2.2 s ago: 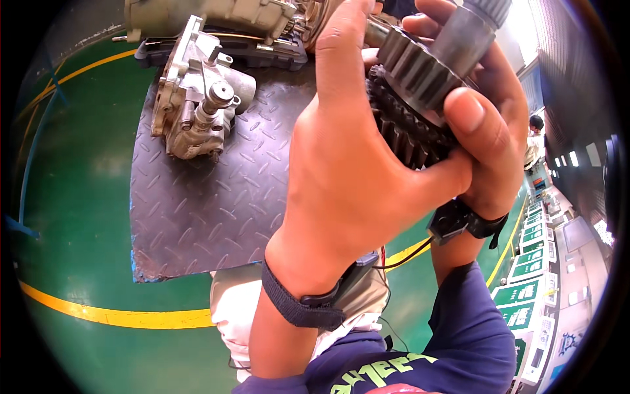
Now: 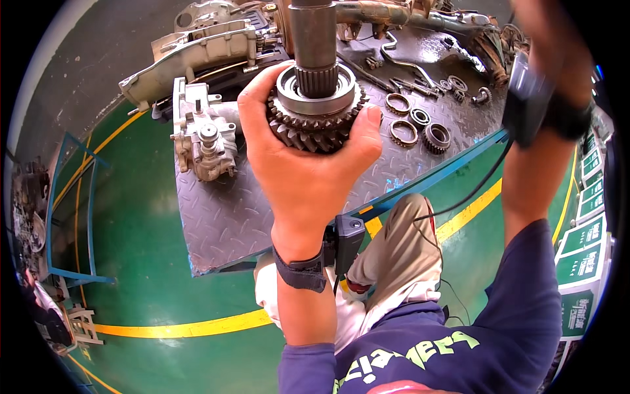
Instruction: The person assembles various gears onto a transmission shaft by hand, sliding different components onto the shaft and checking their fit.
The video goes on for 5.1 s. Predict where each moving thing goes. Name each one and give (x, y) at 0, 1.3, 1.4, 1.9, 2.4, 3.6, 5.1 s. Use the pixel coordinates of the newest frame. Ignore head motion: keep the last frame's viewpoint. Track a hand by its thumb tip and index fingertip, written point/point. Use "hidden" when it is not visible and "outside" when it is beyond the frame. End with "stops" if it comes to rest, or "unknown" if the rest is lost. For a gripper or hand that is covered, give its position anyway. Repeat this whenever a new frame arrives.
splined transmission shaft with gears: (315, 110) (297, 127) (311, 129) (312, 123) (353, 141) (338, 125) (336, 126)
brass synchronizer ring: (404, 132) (415, 128) (414, 130) (451, 71) hidden (282, 118) (326, 103)
left hand: (371, 107)/(298, 60) (314, 134)/(255, 73) (337, 143)/(268, 71) (358, 141)/(262, 75) (392, 162)/(322, 84) (389, 146)/(297, 61) (376, 132)/(295, 77)
right hand: (494, 2)/outside (409, 149)/(404, 120) (406, 148)/(400, 114) (446, 95)/(444, 44) unknown

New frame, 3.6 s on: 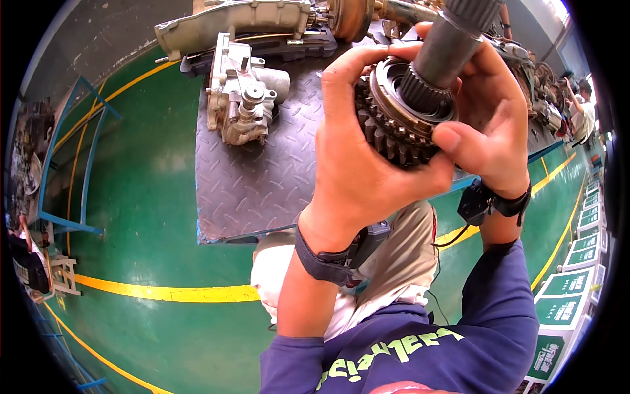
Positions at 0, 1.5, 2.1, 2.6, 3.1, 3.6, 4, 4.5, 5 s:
splined transmission shaft with gears: (404, 118) (401, 118) (391, 133) (413, 138) (416, 138) (420, 133) (405, 130) (392, 141) (379, 121)
toothed steel synchronizer hub: hidden hidden hidden hidden (459, 81) (439, 92) (414, 88) (415, 100) (395, 86)
brass synchronizer ring: (411, 98) (450, 100) (456, 125) (468, 137) (443, 128) (421, 123) (400, 128) hidden hidden
left hand: (443, 150)/(378, 45) (430, 134)/(377, 60) (425, 156)/(371, 83) (439, 162)/(400, 90) (460, 152)/(384, 61) (446, 123)/(399, 13) (448, 154)/(390, 32) (445, 160)/(369, 21) (412, 139)/(302, 47)
right hand: (445, 129)/(430, 22) (405, 170)/(404, 137) unknown

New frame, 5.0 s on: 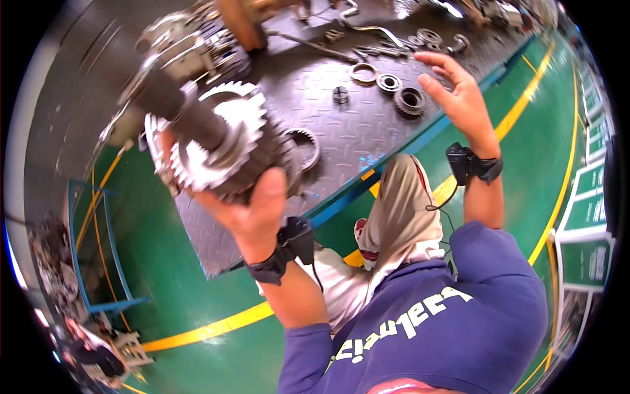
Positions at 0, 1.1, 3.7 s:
splined transmission shaft with gears: (251, 156) (238, 156) (244, 151)
toothed steel synchronizer hub: (226, 138) (208, 142) (226, 116)
internally toothed steel synchronizer sleeve: (299, 150) (306, 117) hidden
left hand: (272, 165)/(178, 127) (240, 169)/(171, 135) (264, 142)/(187, 90)
right hand: (420, 78)/(417, 57) (323, 152)/(331, 129) unknown

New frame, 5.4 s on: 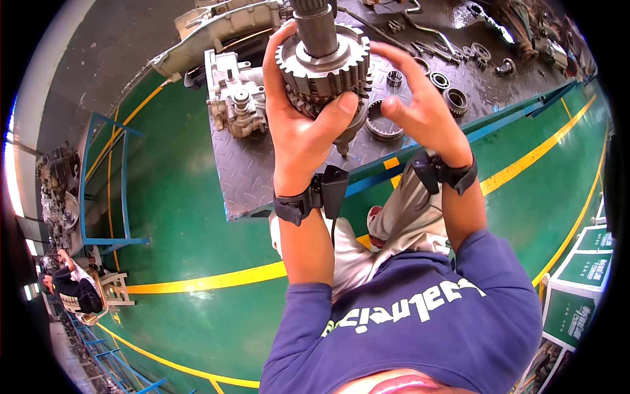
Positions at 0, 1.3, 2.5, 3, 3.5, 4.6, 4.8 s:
splined transmission shaft with gears: (327, 98) (345, 97) (364, 98) (353, 83) (355, 73) (356, 67) (362, 69)
toothed steel synchronizer hub: (323, 61) (360, 67) (351, 95) (359, 87) (352, 76) (353, 69) (361, 70)
internally toothed steel synchronizer sleeve: (386, 119) (340, 60) (343, 75) (356, 74) (340, 66) (343, 60) (352, 59)
left hand: (355, 94)/(282, 26) (375, 112)/(317, 38) (384, 160)/(334, 44) (387, 135)/(311, 48) (388, 124)/(318, 52) (399, 134)/(320, 45) (405, 140)/(319, 47)
right hand: (373, 103)/(375, 43) (344, 118)/outside (336, 148)/outside (319, 118)/outside (310, 100)/(355, 21) (313, 100)/(336, 9) (318, 109)/(336, 2)

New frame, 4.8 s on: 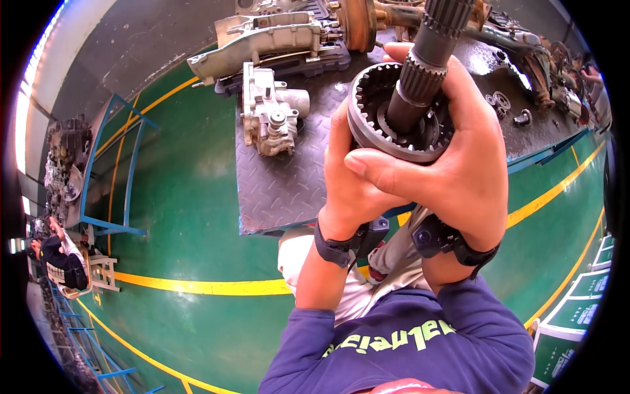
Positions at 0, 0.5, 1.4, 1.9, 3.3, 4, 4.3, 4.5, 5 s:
splined transmission shaft with gears: (402, 118) (396, 117) (388, 138) (437, 137) (405, 169) (415, 168) (410, 172) (406, 172) (398, 171)
toothed steel synchronizer hub: (401, 118) (393, 119) (392, 105) hidden hidden hidden hidden hidden hidden
internally toothed steel synchronizer sleeve: (401, 112) (391, 114) (386, 119) (455, 120) (427, 158) (422, 160) (420, 162) stops
left hand: (429, 188)/(366, 89) (426, 180)/(358, 85) (427, 157)/(363, 86) (457, 159)/(419, 87) (397, 181)/(395, 145) (398, 185)/(392, 149) (398, 189)/(396, 150) (399, 189)/(401, 145) (396, 185)/(395, 147)
right hand: (364, 153)/(393, 53) (357, 153)/(389, 53) (398, 93)/(381, 76) (495, 91)/(459, 88) (429, 180)/(428, 136) (433, 169)/(424, 148) (429, 173)/(421, 152) stops

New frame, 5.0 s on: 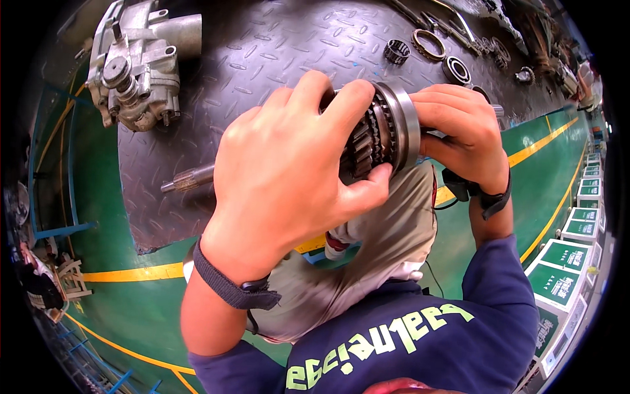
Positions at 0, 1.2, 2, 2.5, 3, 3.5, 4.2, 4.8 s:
splined transmission shaft with gears: (362, 136) (340, 136) (349, 141) (350, 133) (352, 136) (347, 137) (357, 138) (365, 138)
left hand: (359, 162)/(358, 92) (293, 191)/(287, 96) (341, 174)/(350, 80) (338, 165)/(339, 79) (340, 165)/(358, 80) (342, 163)/(357, 85) (350, 155)/(359, 83) (358, 166)/(360, 88)
right hand: (410, 140)/(402, 108) (411, 139)/(402, 109) (417, 146)/(389, 81) (407, 178)/(381, 66) (397, 166)/(380, 67) (401, 155)/(380, 74) (385, 158)/(371, 73) (389, 158)/(373, 73)

